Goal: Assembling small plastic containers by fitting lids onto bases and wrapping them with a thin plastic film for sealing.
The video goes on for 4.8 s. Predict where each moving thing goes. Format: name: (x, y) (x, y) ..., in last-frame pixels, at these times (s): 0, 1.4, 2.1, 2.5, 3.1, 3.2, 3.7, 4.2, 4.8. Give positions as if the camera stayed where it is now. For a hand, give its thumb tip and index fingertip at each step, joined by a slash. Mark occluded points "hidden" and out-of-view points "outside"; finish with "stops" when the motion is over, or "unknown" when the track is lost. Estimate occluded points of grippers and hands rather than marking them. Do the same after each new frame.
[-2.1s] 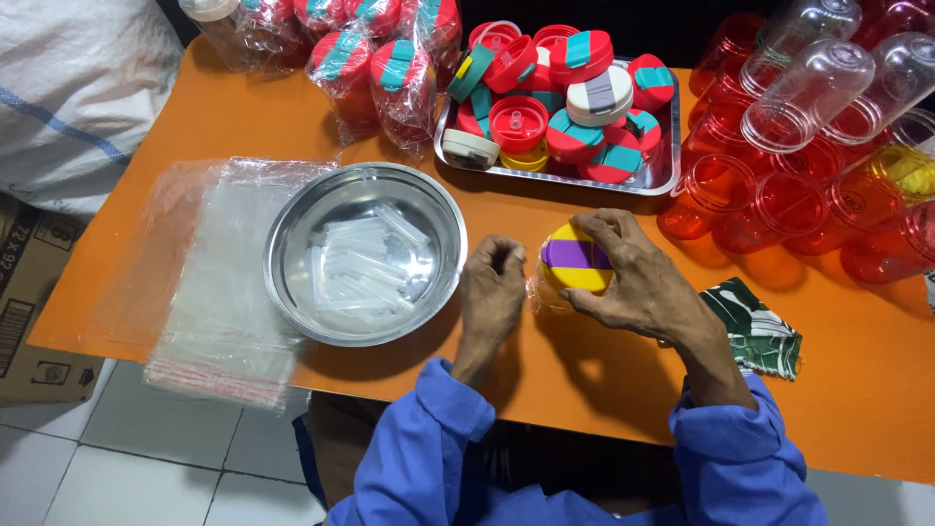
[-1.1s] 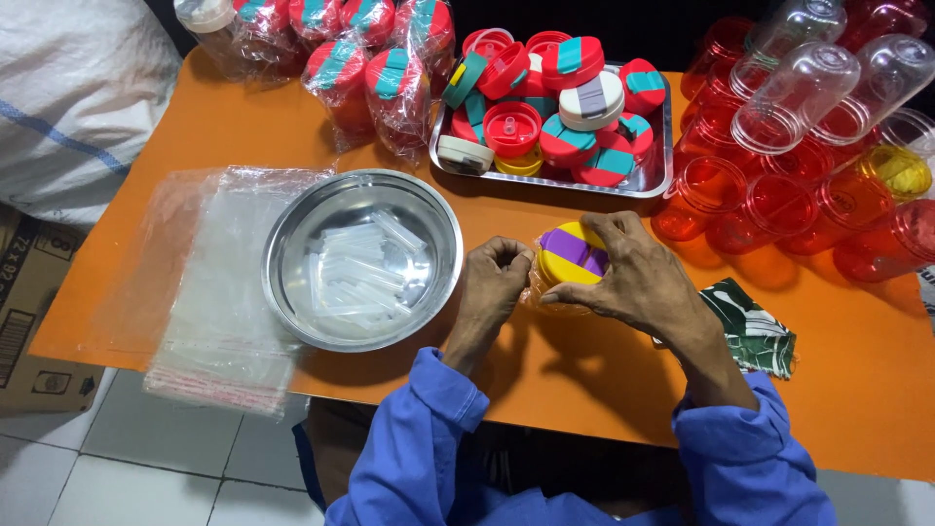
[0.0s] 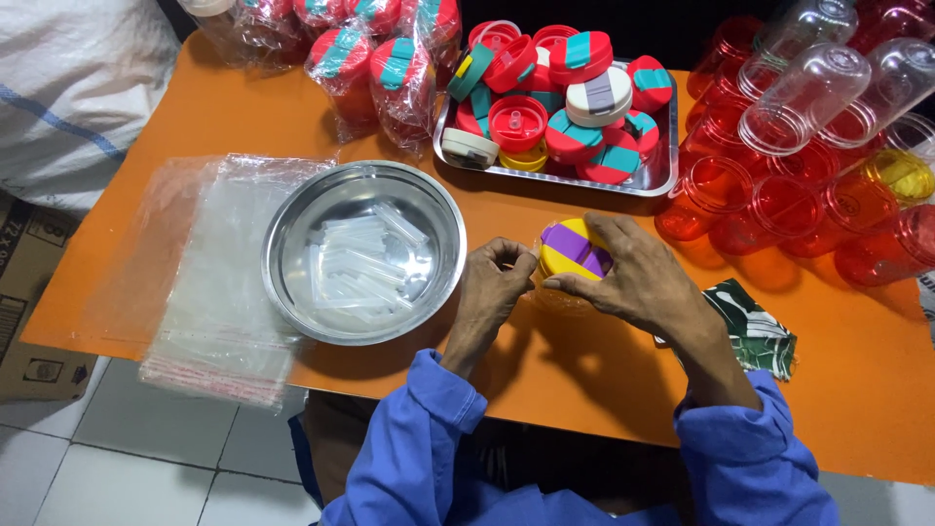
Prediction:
clear plastic bag: (551, 286) (548, 288) (548, 289) (553, 290) (550, 288) (551, 289) (553, 289) (556, 289) (569, 293)
left hand: (537, 254)/(535, 258) (533, 244)/(532, 246) (529, 240)/(528, 247) (531, 249)/(530, 258) (536, 265)/(532, 271) (533, 264)/(534, 271) (536, 259)/(536, 267) (533, 277)/(534, 282) (572, 264)/(569, 232)
right hand: (550, 284)/(583, 220) (560, 283)/(578, 214) (552, 280)/(579, 219) (555, 282)/(580, 218) (569, 283)/(581, 215) (570, 283)/(575, 212) (564, 287)/(570, 219) (566, 289)/(571, 223) (571, 294)/(580, 219)

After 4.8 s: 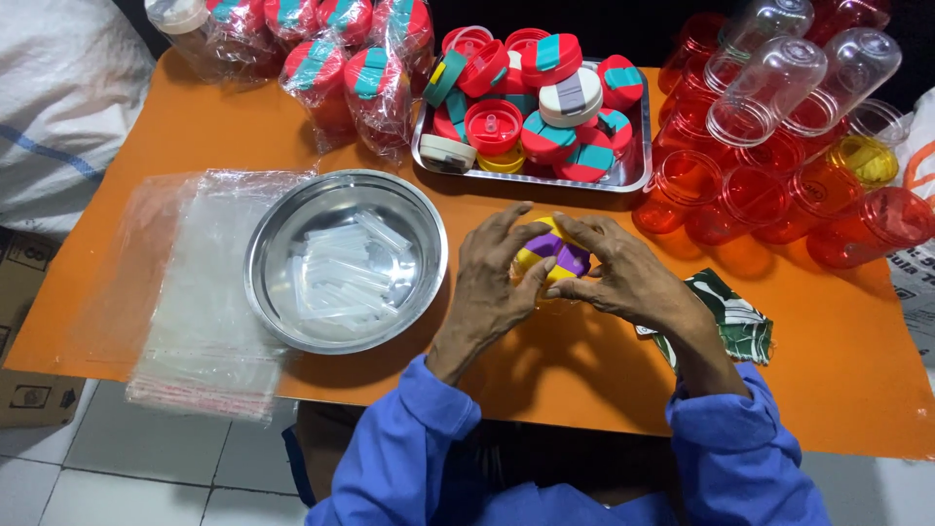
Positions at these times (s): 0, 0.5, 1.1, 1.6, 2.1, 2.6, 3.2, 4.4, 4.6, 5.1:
clear plastic bag: (551, 289) (558, 293) (560, 298) (561, 298) (565, 298) (568, 296) (561, 288) (553, 268) (554, 265) (556, 260)
left hand: (552, 261)/(547, 230) (561, 266)/(560, 231) (563, 281)/(553, 225) (567, 278)/(559, 226) (566, 282)/(559, 233) (573, 283)/(561, 232) (578, 288)/(537, 197) (554, 238)/(529, 200) (531, 207)/(536, 207) (530, 195)/(530, 195)
right hand: (553, 290)/(559, 217) (573, 295)/(585, 273) (581, 285)/(575, 294) (589, 273)/(584, 281) (603, 268)/(595, 271) (595, 252)/(598, 261) (597, 219)/(589, 217) (595, 194)/(594, 187) (604, 193)/(605, 180) (534, 312)/(587, 199)

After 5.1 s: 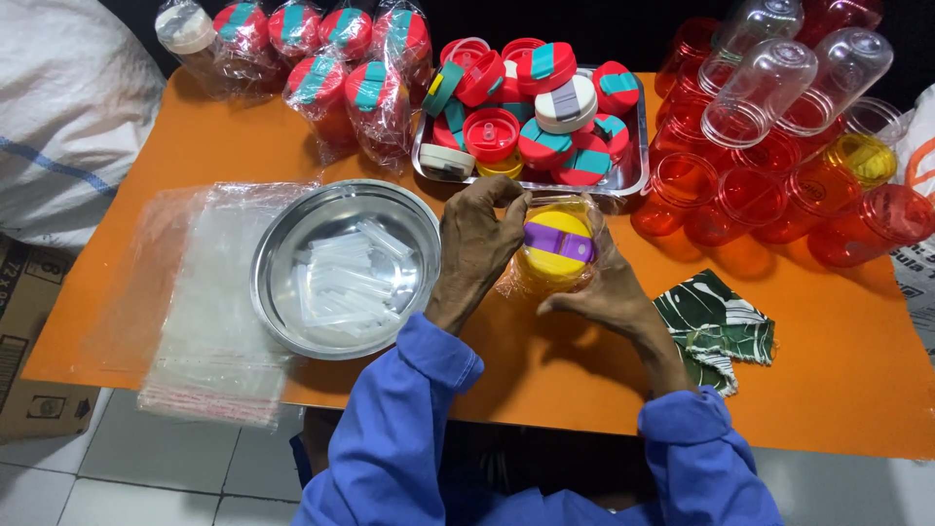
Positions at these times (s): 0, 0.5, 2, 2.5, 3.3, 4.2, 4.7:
left hand: (526, 197)/(526, 197) (549, 188)/(542, 191) (605, 149)/(600, 153) (543, 197)/(539, 179) (541, 180)/(542, 183) stops
right hand: (533, 314)/(584, 200) (520, 284)/(578, 213) (529, 286)/(570, 222) (528, 292)/(575, 205) (593, 178)/(588, 184) (582, 177)/(576, 172) (589, 167)/(581, 179)

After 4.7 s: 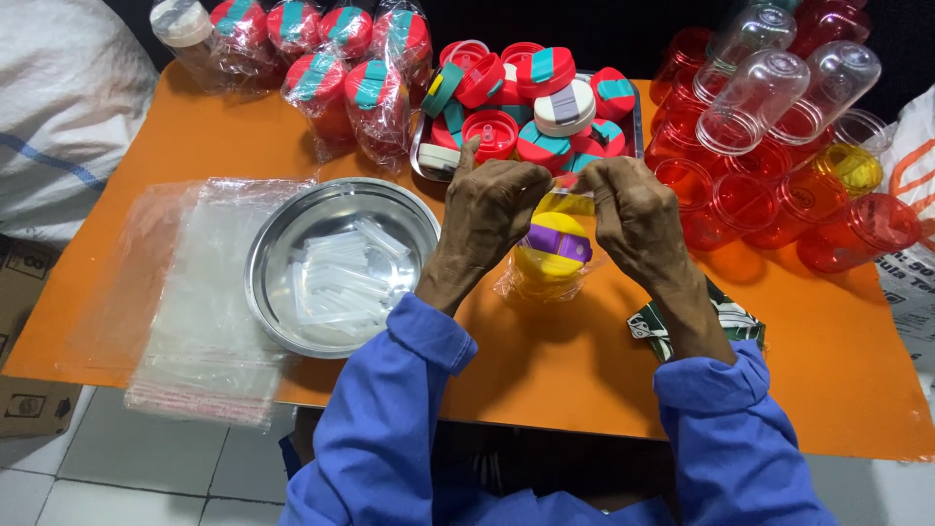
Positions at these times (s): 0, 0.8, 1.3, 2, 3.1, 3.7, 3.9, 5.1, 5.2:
left hand: (550, 183)/(547, 185) (548, 181)/(546, 184) (553, 182)/(551, 185) (553, 184)/(549, 185) (554, 304)/(511, 209) (564, 300)/(529, 224) (563, 293)/(530, 230) (571, 304)/(538, 246) (576, 303)/(538, 246)
right hand: (593, 172)/(584, 183) (576, 178)/(582, 176) (592, 166)/(582, 176) (595, 174)/(586, 175) (543, 300)/(564, 224) (541, 293)/(562, 233) (542, 304)/(572, 235) (597, 316)/(642, 225) (602, 276)/(651, 235)

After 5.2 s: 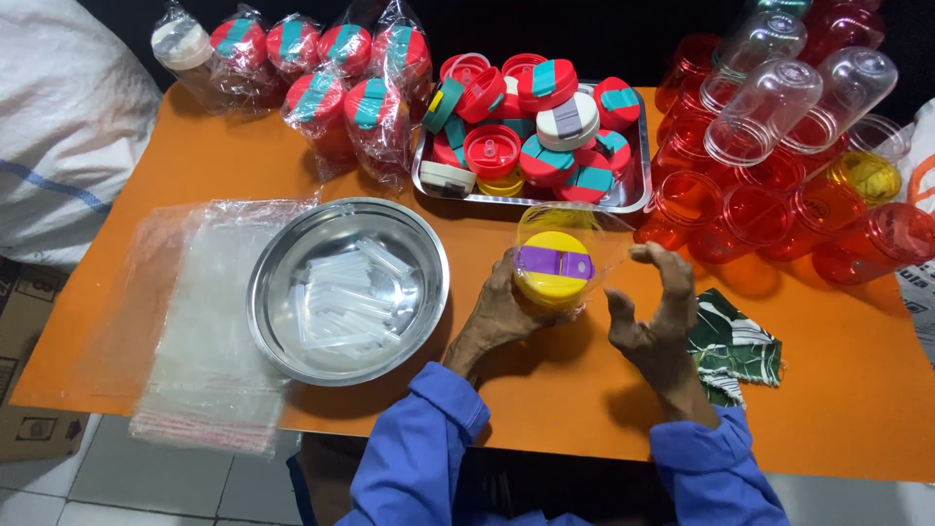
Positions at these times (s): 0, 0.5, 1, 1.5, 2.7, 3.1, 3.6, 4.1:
clear plastic bag: (560, 256) (540, 279) (539, 282) (556, 258) (547, 260) (548, 265) stops
left hand: (578, 314)/(538, 256) (568, 316)/(539, 257) (571, 318)/(551, 253) (573, 310)/(541, 241) (521, 259)/(513, 227) (518, 235)/(518, 234) (526, 238)/(529, 231) (558, 272)/(527, 205)
right hand: (603, 288)/(652, 245) (542, 299)/(562, 258) (553, 296)/(567, 262) (580, 244)/(590, 202) (577, 263)/(579, 245) (590, 252)/(593, 249) (593, 246)/(591, 239) (566, 275)/(584, 210)

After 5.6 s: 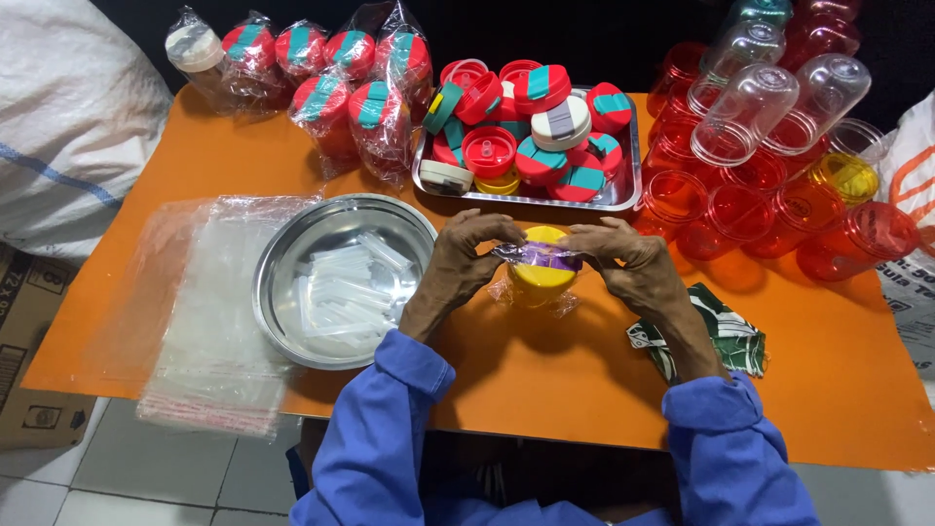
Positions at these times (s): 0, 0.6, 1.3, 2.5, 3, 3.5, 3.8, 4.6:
left hand: (522, 250)/(523, 242) (507, 263)/(524, 250) (510, 253)/(519, 243) (478, 230)/(505, 246) (516, 266)/(507, 249) (519, 273)/(520, 249) (514, 276)/(522, 229) (513, 270)/(520, 222)
right hand: (578, 254)/(562, 243) (599, 252)/(574, 244) (668, 216)/(593, 288) (594, 249)/(601, 274) (591, 258)/(595, 275) (593, 271)/(593, 276) (590, 285)/(591, 287) (580, 269)/(585, 269)

